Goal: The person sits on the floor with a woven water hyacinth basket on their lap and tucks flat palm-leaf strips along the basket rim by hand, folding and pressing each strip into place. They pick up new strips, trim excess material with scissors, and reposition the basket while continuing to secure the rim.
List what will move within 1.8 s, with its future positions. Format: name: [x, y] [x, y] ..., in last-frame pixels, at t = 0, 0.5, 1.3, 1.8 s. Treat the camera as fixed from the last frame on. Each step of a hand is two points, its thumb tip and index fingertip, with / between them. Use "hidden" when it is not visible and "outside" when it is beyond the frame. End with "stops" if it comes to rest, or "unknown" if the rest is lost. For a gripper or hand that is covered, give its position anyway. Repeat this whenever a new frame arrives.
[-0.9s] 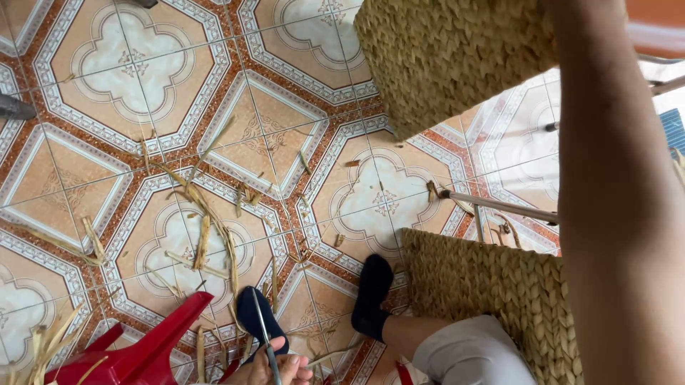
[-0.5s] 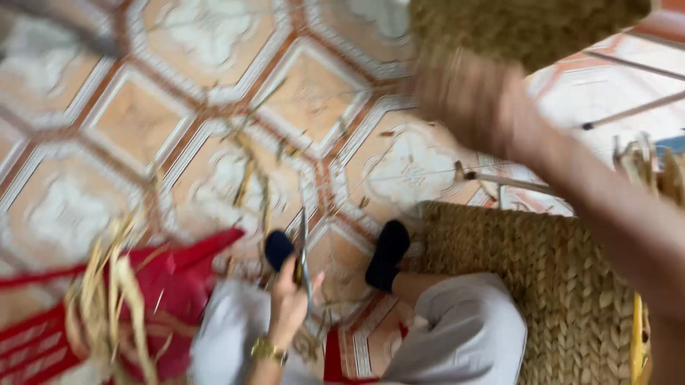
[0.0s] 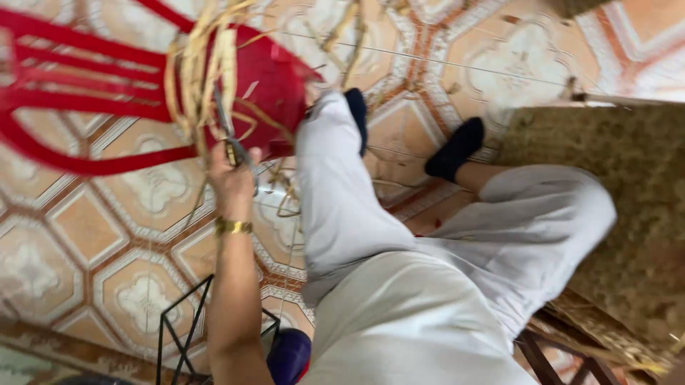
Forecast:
metal scissors: [229, 139] [258, 95] [301, 195] [301, 195]
short dried palm-leaf strip: hidden hidden outside [575, 262]
left hand: [257, 149]/[239, 138] [247, 106]/[236, 104] [354, 173]/[354, 160] [620, 262]/[624, 256]

